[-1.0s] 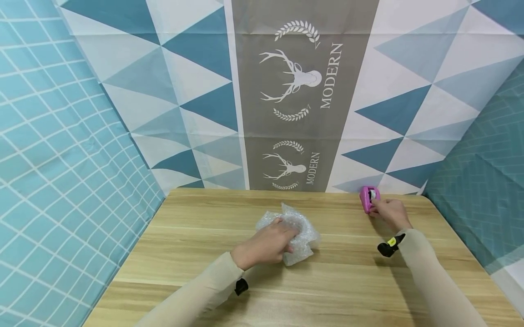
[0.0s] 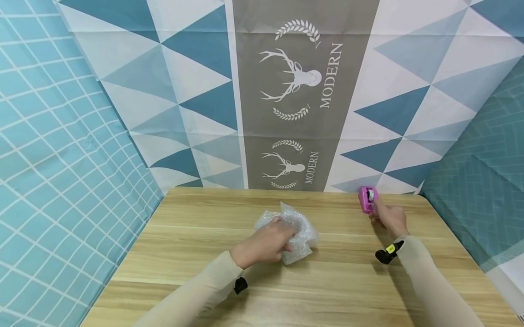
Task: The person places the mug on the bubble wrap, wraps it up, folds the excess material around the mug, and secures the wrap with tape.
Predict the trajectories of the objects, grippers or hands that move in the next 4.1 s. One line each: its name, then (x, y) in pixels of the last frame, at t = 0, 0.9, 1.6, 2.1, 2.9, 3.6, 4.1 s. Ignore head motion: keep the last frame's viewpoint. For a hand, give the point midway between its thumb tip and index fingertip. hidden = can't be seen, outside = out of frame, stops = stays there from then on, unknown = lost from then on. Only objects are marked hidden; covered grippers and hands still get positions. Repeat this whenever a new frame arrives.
right hand: (373, 205) (370, 214) (373, 214) (373, 213) (374, 213) (362, 218) (334, 225)

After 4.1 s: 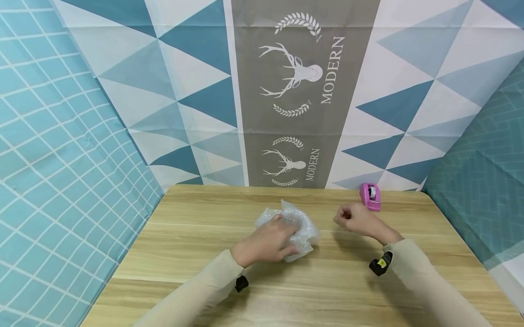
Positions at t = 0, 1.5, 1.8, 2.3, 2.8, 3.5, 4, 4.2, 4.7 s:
right hand: (335, 223) (300, 255) (302, 251) (298, 251) (295, 249) (295, 249) (304, 247) (303, 242) (307, 236)

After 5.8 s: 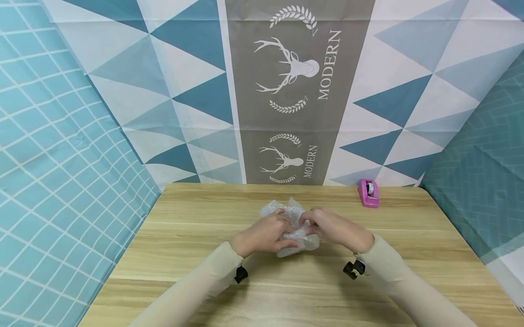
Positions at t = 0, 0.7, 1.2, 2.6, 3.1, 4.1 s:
mug wrapped in bubble wrap: (290, 227) (290, 227) (290, 227) (291, 227) (291, 229) (299, 234)
left hand: (290, 245) (290, 245) (291, 243) (287, 240) (278, 233) (287, 245)

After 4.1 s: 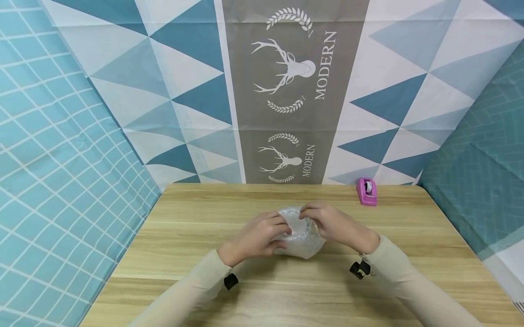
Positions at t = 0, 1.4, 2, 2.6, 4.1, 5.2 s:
left hand: (285, 243) (283, 245) (288, 244) (294, 247) stops
right hand: (301, 222) (300, 242) (295, 242) (296, 240) (335, 210) (361, 191)

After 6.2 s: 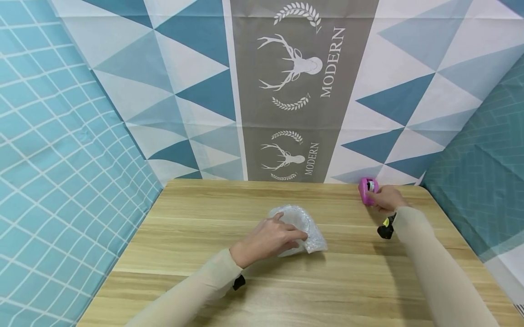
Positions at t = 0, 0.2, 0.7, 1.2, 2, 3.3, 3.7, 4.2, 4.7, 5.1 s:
right hand: (368, 201) (369, 201) (367, 197) (369, 195) (373, 194) (378, 194) (377, 195) (378, 195) (377, 197) (376, 203)

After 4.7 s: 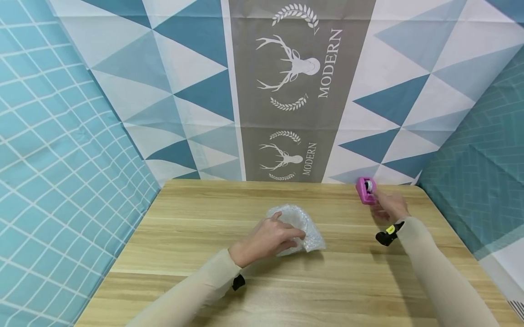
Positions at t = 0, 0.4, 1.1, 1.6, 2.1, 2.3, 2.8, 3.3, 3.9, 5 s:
right hand: (374, 196) (373, 203) (373, 204) (371, 207) (371, 207) (371, 206) (374, 209) (370, 210) (341, 212) (298, 255)

